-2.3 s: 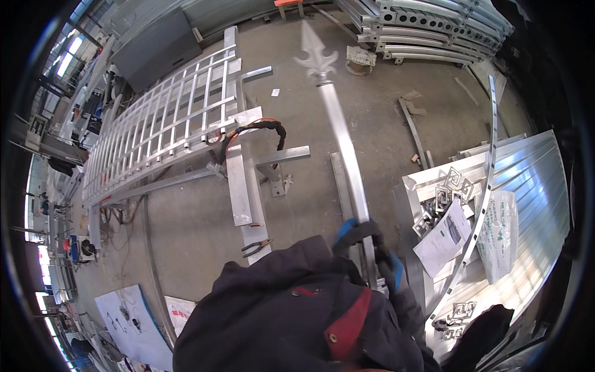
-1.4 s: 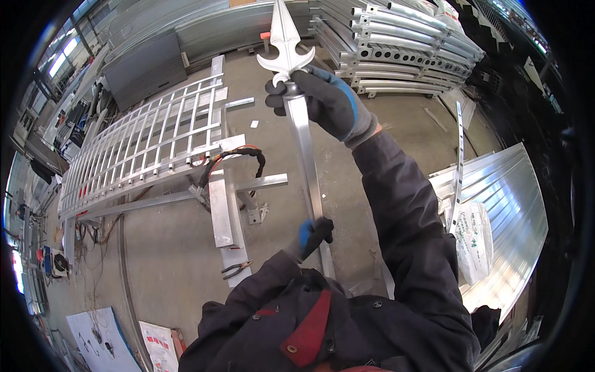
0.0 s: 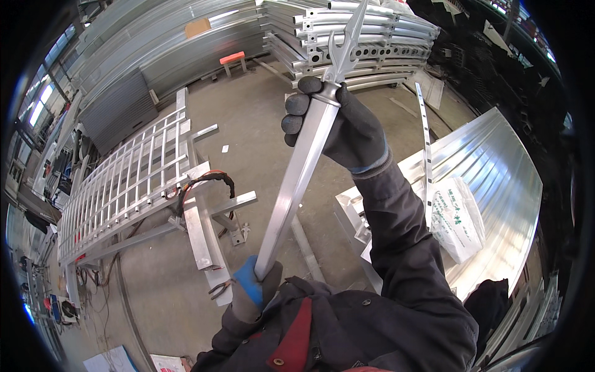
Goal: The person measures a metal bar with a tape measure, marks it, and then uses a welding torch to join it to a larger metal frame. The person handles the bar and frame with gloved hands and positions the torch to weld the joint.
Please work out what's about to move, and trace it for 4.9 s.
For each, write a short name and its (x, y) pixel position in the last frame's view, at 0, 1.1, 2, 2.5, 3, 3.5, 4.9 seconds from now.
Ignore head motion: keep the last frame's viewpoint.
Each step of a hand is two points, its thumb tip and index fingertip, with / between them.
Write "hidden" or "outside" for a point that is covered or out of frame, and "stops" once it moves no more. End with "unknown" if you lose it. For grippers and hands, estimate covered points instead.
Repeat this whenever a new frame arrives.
square aluminum tube: (294, 186) (288, 203) (289, 215) (285, 215) (286, 214) (281, 217) (254, 230)
silver spearhead finial: (344, 51) (332, 69) (331, 89) (320, 91) (319, 96) (309, 101) (268, 124)
left hand: (275, 264)/(268, 265) (277, 273)/(267, 274) (280, 280)/(270, 280) (281, 282)/(275, 283) (281, 280)/(278, 284) (280, 281)/(279, 286) (260, 290)/(261, 294)
right hand: (352, 88)/(307, 85) (345, 108)/(296, 109) (339, 125)/(294, 125) (328, 126)/(288, 127) (324, 129)/(290, 129) (317, 133)/(284, 134) (276, 154)/(251, 156)

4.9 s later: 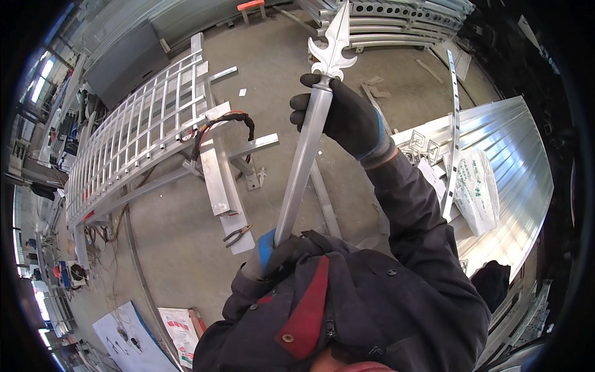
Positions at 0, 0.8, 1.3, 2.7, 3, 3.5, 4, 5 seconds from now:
square aluminum tube: (301, 167) (256, 184) (253, 183) (205, 208) (189, 231) (180, 241) (175, 241) (181, 245)
silver spearhead finial: (334, 49) (278, 71) (277, 60) (184, 98) (155, 131) (127, 150) (124, 150) (124, 154)
left hand: (295, 238)/(294, 243) (262, 237)/(260, 229) (252, 248)/(247, 244) (232, 277)/(229, 276) (217, 290)/(209, 289) (222, 301)/(222, 296) (215, 295)/(212, 294) (226, 303)/(227, 295)
right hand: (342, 82)/(307, 82) (286, 89)/(263, 92) (282, 86)/(265, 86) (197, 117)/(175, 128) (170, 149)/(150, 161) (145, 164)/(131, 177) (142, 167)/(127, 179) (143, 170)/(128, 179)

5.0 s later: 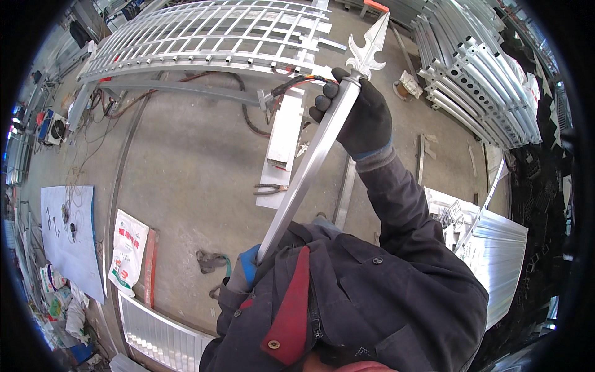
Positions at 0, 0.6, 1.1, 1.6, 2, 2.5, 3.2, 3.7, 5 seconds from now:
square aluminum tube: (303, 175) (302, 176) (309, 171) (240, 156) (302, 152) (358, 159) (246, 231) (271, 281) hidden
silver spearhead finial: (368, 50) (360, 49) (373, 45) (305, 149) (442, 222) (415, 204) (360, 173) (338, 219) (379, 190)
left hand: (274, 257)/(271, 249) (273, 261)/(276, 249) (272, 254)/(272, 247) (261, 232)/(257, 234) (290, 207)/(286, 207) (341, 207)/(329, 204) (284, 263)/(276, 265) (300, 290)/(299, 294) (330, 229)/(323, 210)
right hand: (370, 82)/(337, 69) (360, 81)/(328, 71) (376, 71)/(352, 65) (318, 176)/(309, 178) (434, 231)/(429, 230) (461, 235)/(459, 236) (371, 187)/(369, 182) (350, 221)/(351, 218) (388, 208)/(385, 206)

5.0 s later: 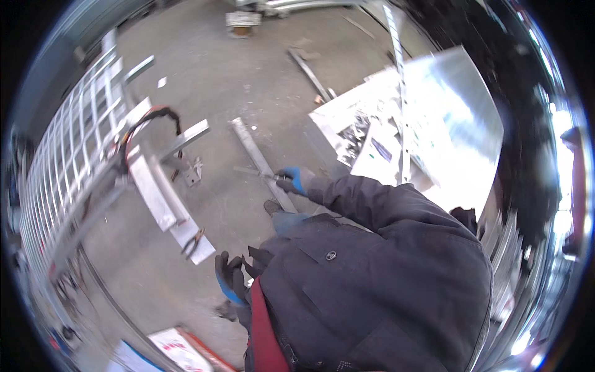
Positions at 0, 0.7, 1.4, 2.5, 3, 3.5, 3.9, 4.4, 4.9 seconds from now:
left hand: (235, 268)/(217, 255) (237, 201)/(230, 191) (327, 109)/(334, 77) (156, 177)/(150, 170) (150, 249)/(157, 237) (144, 166)/(153, 165) (158, 163)/(152, 162) (129, 173)/(127, 171) (112, 166)/(111, 169)
right hand: (279, 184)/(278, 178) (393, 119)/(396, 118) (136, 93)/(126, 82) (220, 353)/(206, 362) (161, 216)/(149, 209) (181, 117)/(175, 115) (164, 110)/(159, 111) (136, 133)/(137, 134) (119, 129)/(120, 130)

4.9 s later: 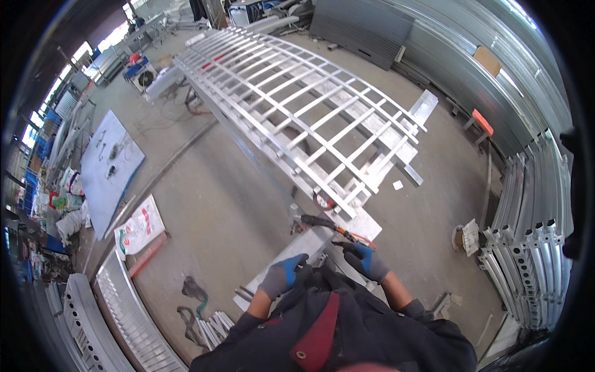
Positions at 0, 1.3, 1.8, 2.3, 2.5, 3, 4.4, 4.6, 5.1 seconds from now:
left hand: (308, 268)/(305, 255) (321, 236)/(326, 223) (312, 241)/(312, 232) (319, 243)/(318, 235) (322, 243)/(321, 234) (323, 245)/(321, 235) (325, 246)/(319, 233) (325, 246)/(320, 234) (316, 247)/(315, 231)
right hand: (347, 256)/(345, 247) (357, 238)/(352, 232) (348, 243)/(343, 234) (352, 247)/(347, 240) stops

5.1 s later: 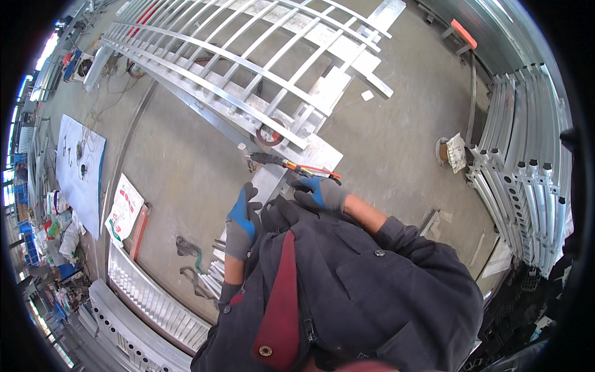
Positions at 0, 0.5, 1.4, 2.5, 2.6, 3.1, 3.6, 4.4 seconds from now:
left hand: (252, 204)/(249, 185) (262, 203)/(258, 190) (264, 205)/(258, 190) (264, 205)/(258, 190) (263, 205)/(258, 191) (264, 208)/(259, 194) (264, 208)/(260, 195) (260, 232)/(255, 219)
right hand: (298, 196)/(296, 185) (298, 196)/(296, 184) (298, 193)/(295, 182) (297, 195)/(293, 182) (297, 196)/(293, 183) (298, 198)/(296, 187) (299, 198)/(297, 187) (291, 217)/(291, 203)

